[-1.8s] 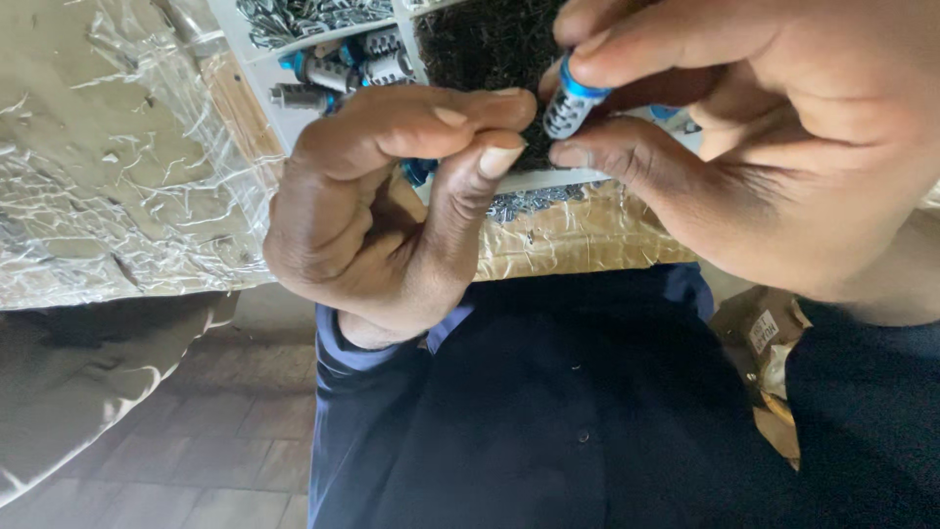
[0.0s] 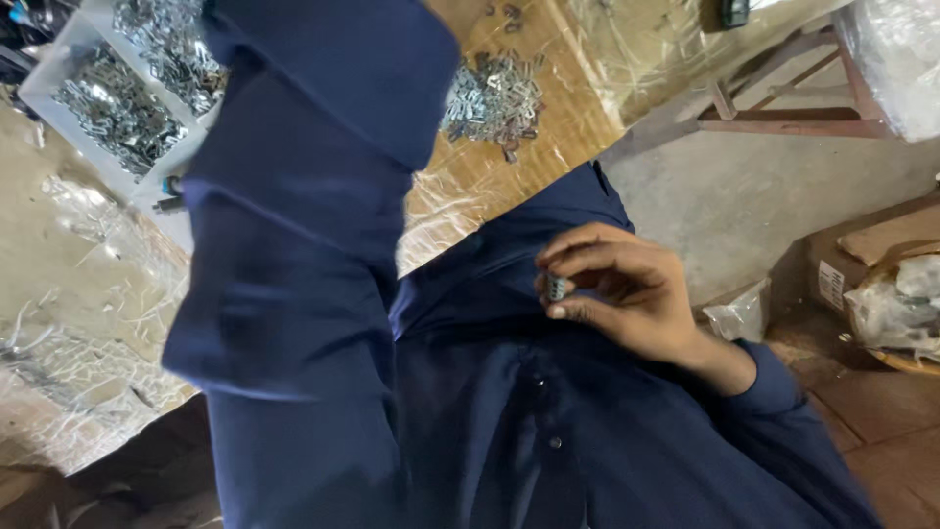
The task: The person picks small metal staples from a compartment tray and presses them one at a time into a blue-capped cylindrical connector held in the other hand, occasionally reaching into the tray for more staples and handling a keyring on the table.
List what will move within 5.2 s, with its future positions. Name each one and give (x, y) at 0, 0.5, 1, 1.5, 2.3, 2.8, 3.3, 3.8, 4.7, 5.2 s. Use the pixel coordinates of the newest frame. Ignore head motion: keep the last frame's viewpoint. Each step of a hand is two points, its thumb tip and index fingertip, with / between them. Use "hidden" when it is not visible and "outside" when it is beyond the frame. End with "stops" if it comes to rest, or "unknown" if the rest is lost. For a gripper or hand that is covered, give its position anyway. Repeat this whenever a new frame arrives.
blue-capped grey cylinder: (557, 287) (559, 252) (763, 166) (606, 97) (540, 260) (515, 291) (505, 301) (492, 329) (524, 292) (531, 293)
black-headed keys on a ring: hidden (430, 243) (497, 191) (545, 154) (532, 148) stops
right hand: (569, 302)/(565, 272) (564, 274)/(562, 238) (714, 186)/(763, 112) (594, 137)/(632, 77) (551, 289)/(536, 217) (530, 321)/(513, 268) (515, 318)/(501, 279) (506, 347)/(478, 314) (536, 319)/(521, 266) (509, 350)/(486, 317)

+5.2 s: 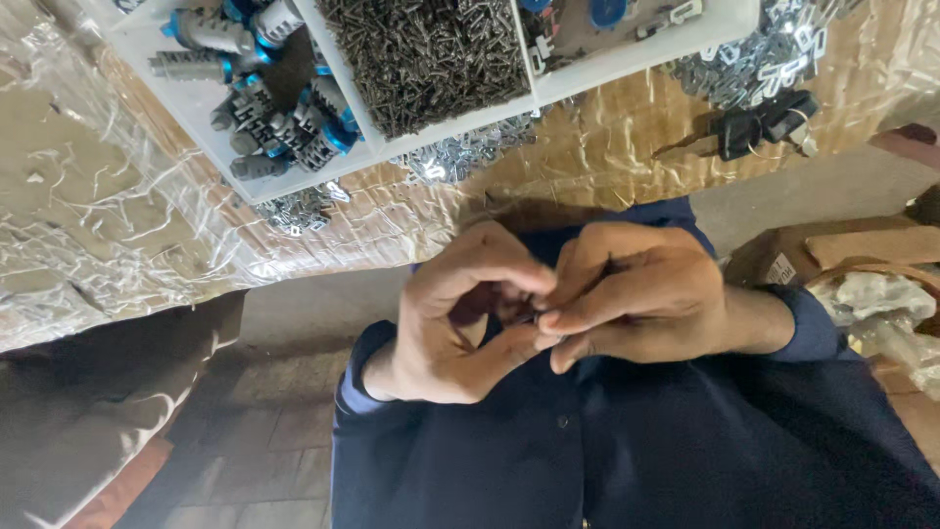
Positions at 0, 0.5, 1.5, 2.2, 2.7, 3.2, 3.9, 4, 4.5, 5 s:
blue-capped grey cylinder: (628, 287) (636, 290) (564, 273) (516, 341) (536, 300) (569, 287) (605, 283) (609, 299) (576, 281) (577, 282)
left hand: (543, 326)/(537, 298) (587, 214)/(564, 152) (559, 290)/(551, 285) (501, 360)/(474, 313) (431, 281)/(421, 288) (559, 320)/(551, 309) (554, 230)/(530, 176) (545, 220)/(535, 171) (530, 298)/(528, 300) (553, 301)/(553, 307)
right hand: (572, 335)/(564, 299) (633, 324)/(640, 275) (574, 298)/(568, 249) (534, 362)/(505, 316) (544, 332)/(536, 277) (572, 325)/(568, 276) (610, 312)/(610, 261) (616, 322)/(615, 273) (588, 300)/(584, 250) (584, 308)/(582, 257)

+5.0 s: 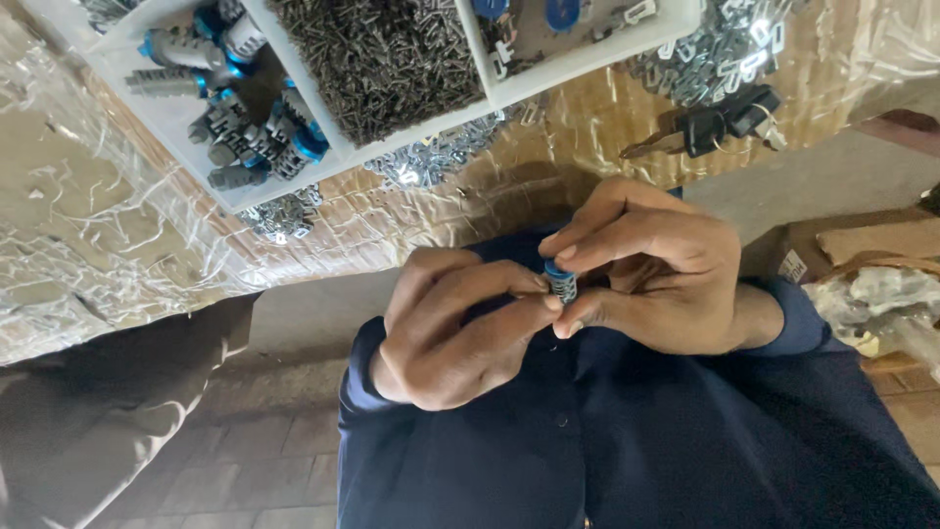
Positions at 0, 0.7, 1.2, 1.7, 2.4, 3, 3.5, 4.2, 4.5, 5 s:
blue-capped grey cylinder: (561, 282) (687, 278) (688, 298) (576, 275) (563, 300) (788, 203) (513, 296) (516, 349) hidden hidden
black-headed keys on a ring: (720, 123) (720, 123) (720, 123) (720, 123) (720, 123) (717, 141) (380, 317) (482, 348) hidden hidden
left hand: (538, 302)/(536, 307) (629, 158)/(606, 80) (564, 235)/(579, 208) (520, 306)/(510, 308) (561, 331)/(556, 307) (641, 204)/(645, 174) (440, 349)/(411, 343) (499, 374)/(511, 368) (289, 111)/(276, 87) (392, 68)/(355, 27)
right hand: (570, 308)/(565, 258) (680, 304)/(704, 247) (689, 330)/(700, 278) (581, 304)/(584, 251) (575, 332)/(567, 282) (796, 212)/(795, 194) (538, 287)/(526, 262) (546, 353)/(534, 300) (546, 215)/(526, 119) (481, 14)/outside

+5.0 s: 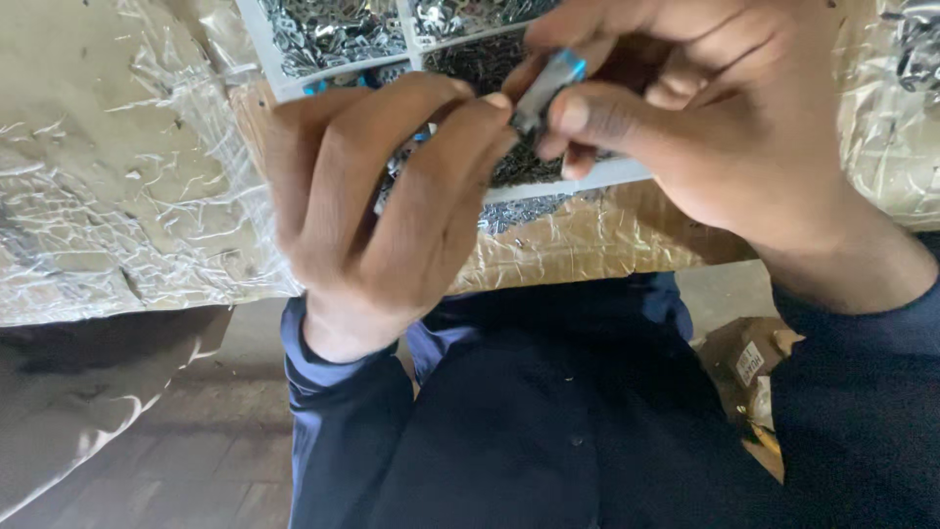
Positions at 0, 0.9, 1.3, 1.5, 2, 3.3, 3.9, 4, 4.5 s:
blue-capped grey cylinder: (546, 88) (556, 140) (552, 156) (549, 146) (553, 150) (558, 141) (556, 159) stops
left hand: (503, 142)/(494, 113) (531, 172)/(511, 142) (546, 185)/(514, 150) (535, 172)/(507, 139) (516, 171)/(483, 146) (545, 184)/(520, 150) (517, 176)/(489, 154) (517, 177)/(488, 161) (519, 179)/(488, 162)
right hand: (574, 117)/(548, 80) (574, 169)/(579, 91) (567, 180)/(563, 130) (559, 178)/(564, 123) (576, 185)/(576, 120) (583, 175)/(580, 98) (569, 200)/(560, 124) (568, 198)/(554, 130) (564, 197)/(560, 123)

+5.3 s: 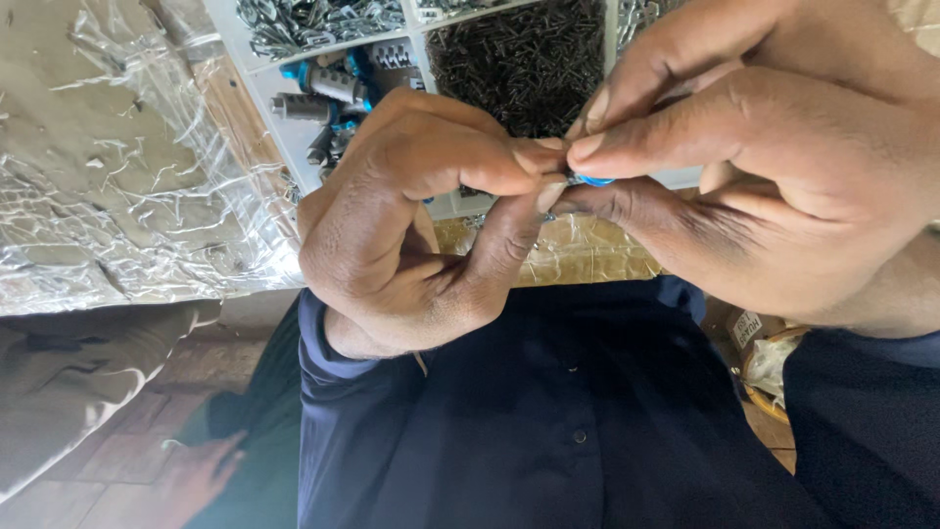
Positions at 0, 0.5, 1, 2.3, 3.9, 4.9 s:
blue-capped grey cylinder: (586, 176) (588, 177) (590, 177) (594, 144) (672, 292) (832, 264)
left hand: (549, 178)/(512, 166) (548, 179)/(508, 154) (539, 191)/(495, 164) (552, 169)/(499, 143) unknown
right hand: (598, 180)/(604, 148) (599, 191)/(611, 150) (602, 188)/(607, 145) (619, 166)/(632, 94) (661, 310)/(694, 284) (795, 281)/(883, 241)

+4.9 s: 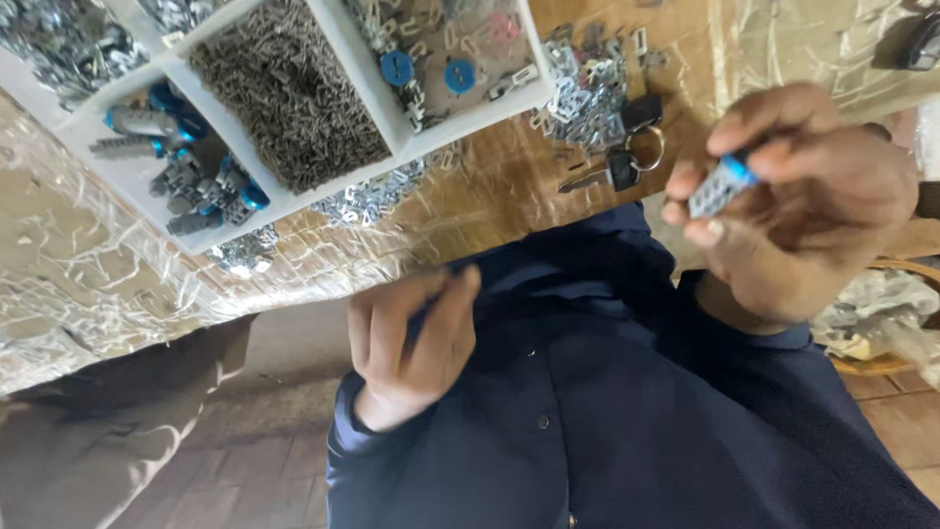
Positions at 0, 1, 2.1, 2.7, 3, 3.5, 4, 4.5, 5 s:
blue-capped grey cylinder: (720, 187) (481, 327) (491, 314) (500, 316) (497, 318) (498, 333) (550, 303) (506, 302) (515, 337)
left hand: (465, 259)/(463, 258) (403, 277)/(338, 246) (475, 317)/(468, 320) (488, 335)/(481, 325) (478, 324)/(473, 319) (486, 335)/(464, 304) (479, 253)/(446, 213) (444, 319)/(433, 322) (499, 328)/(485, 289)
right hand: (697, 213)/(751, 150) (492, 356)/(478, 327) (507, 335)/(488, 295) (517, 335)/(498, 301) (513, 339)/(492, 299) (513, 357)/(490, 319) (559, 328)/(546, 286) (523, 324)/(509, 280) (524, 356)/(510, 318)

